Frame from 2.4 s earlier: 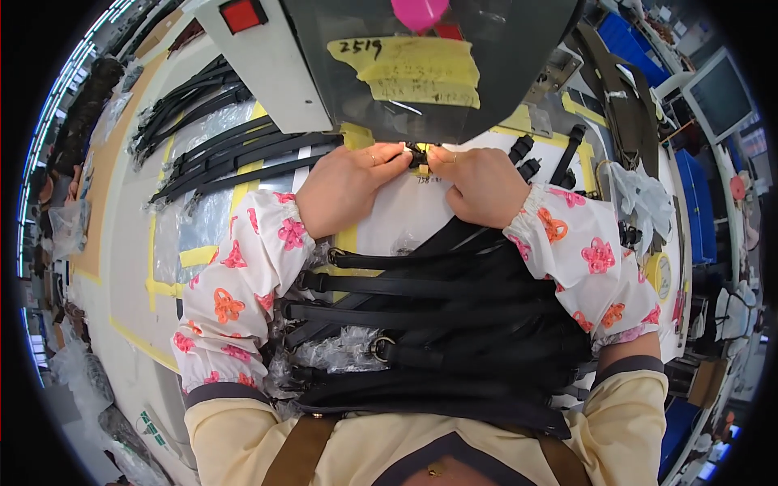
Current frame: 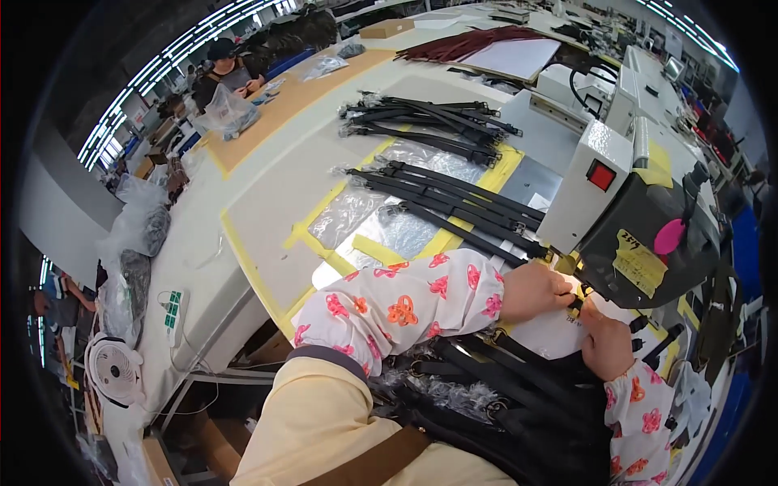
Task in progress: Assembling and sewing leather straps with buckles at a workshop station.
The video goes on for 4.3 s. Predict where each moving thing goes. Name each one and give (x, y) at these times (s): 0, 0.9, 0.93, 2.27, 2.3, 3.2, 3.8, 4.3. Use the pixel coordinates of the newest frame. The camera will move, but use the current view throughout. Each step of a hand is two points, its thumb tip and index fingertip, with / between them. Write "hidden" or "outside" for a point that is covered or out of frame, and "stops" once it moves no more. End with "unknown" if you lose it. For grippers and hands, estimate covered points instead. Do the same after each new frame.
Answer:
black leather strap with buckle: (474, 239) (455, 209) (461, 208) (476, 215) stops
black leather strap with buckle: (523, 367) (523, 367) (523, 367) (542, 367) (542, 366) (481, 290) (483, 280) (480, 278)
left hand: (550, 302)/(569, 295) (492, 222)/(505, 207) (493, 218)/(504, 201) (532, 359)/(537, 350) (528, 357)/(533, 348) (494, 281)/(512, 256) (537, 316)/(545, 307) (568, 315)/(555, 332)
right hand: (590, 335)/(584, 307) (578, 322)/(575, 311) (578, 320)/(576, 309) (572, 356)/(580, 343) (575, 363)/(584, 349) (565, 335)/(566, 332) (565, 336)/(564, 332) (577, 328)/(585, 307)

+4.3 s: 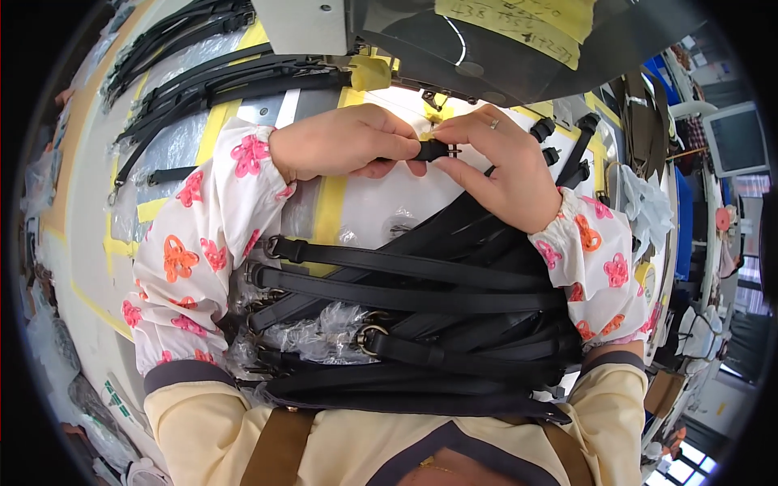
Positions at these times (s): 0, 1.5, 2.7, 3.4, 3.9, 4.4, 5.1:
black leather strap with buckle: (289, 158) (302, 164) (289, 127) (282, 119) (290, 122) (281, 108) (281, 101)
left hand: (421, 151)/(415, 180) (418, 186)/(424, 177) (386, 131)/(415, 120) (382, 127)/(420, 117) (384, 138)/(421, 125) (382, 116)/(413, 108) (380, 107)/(412, 102)
right hand: (446, 162)/(445, 131) (422, 199)/(442, 188) (436, 131)/(454, 148) (462, 140)/(444, 127) (458, 148)/(443, 133) (462, 135)/(447, 119) (461, 130)/(446, 112)

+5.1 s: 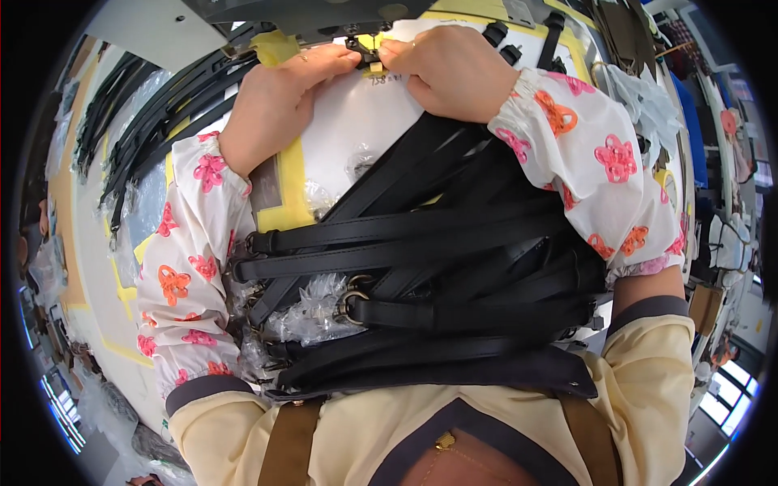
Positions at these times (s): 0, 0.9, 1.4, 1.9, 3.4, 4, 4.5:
black leather strap with buckle: (225, 107) (227, 113) (227, 113) (225, 114) (221, 119) (221, 119) (223, 127)
left hand: (321, 75)/(352, 59) (331, 82)/(352, 65) (340, 86)/(359, 72) (346, 85)/(362, 71) (337, 93)/(356, 76) (338, 92)/(359, 71) (331, 93)/(338, 78)
right hand: (415, 70)/(394, 57) (417, 78)/(394, 65) (419, 86)/(401, 69) (432, 86)/(412, 66) (422, 94)/(406, 73) (432, 89)/(409, 70) (416, 85)/(397, 71)

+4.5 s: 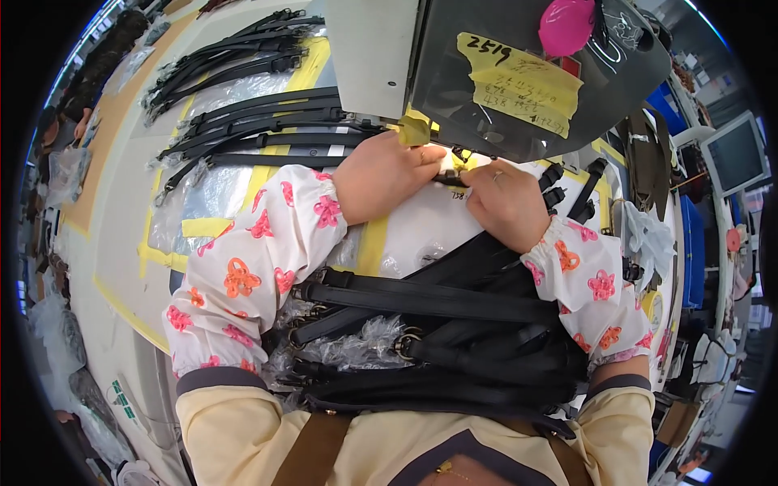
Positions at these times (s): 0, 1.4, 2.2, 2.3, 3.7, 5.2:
black leather strap with buckle: (322, 160) (261, 151) (257, 137) stops
black leather strap with buckle: (438, 305) (438, 305) (460, 311) (462, 308) (327, 185) (354, 196)
left hand: (418, 174)/(427, 165) (280, 121)/(292, 102) (335, 275)/(342, 245) (356, 307)/(367, 282) (445, 218)/(444, 192) (446, 205)/(438, 213)
right hand: (480, 191)/(472, 177) (459, 203)/(449, 192) (563, 301)/(579, 284) (561, 328)/(569, 308) (474, 209)/(467, 211) (467, 222)/(475, 188)

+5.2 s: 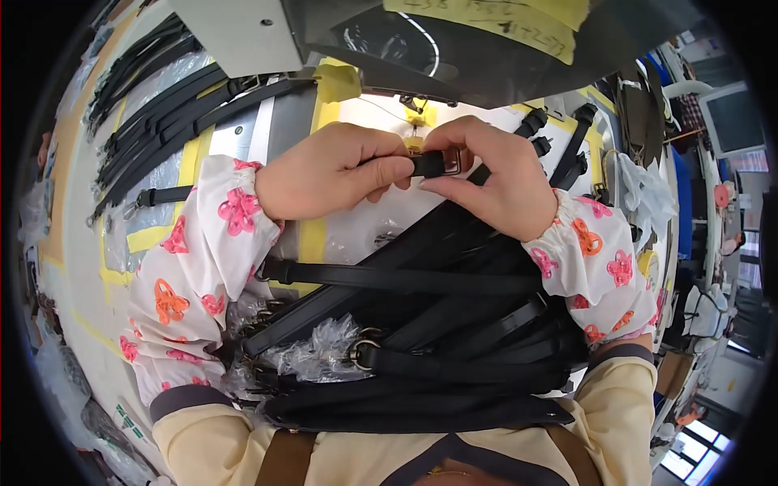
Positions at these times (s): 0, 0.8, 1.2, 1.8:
black leather strap with buckle: (292, 177) (291, 178) (294, 187) (274, 147)
left hand: (403, 172)/(395, 183) (397, 203)/(406, 187) (413, 195)/(399, 199) (412, 137)/(415, 127)
right hand: (431, 190)/(436, 148) (427, 206)/(428, 173) (408, 205)/(431, 172) (422, 135)/(431, 149)

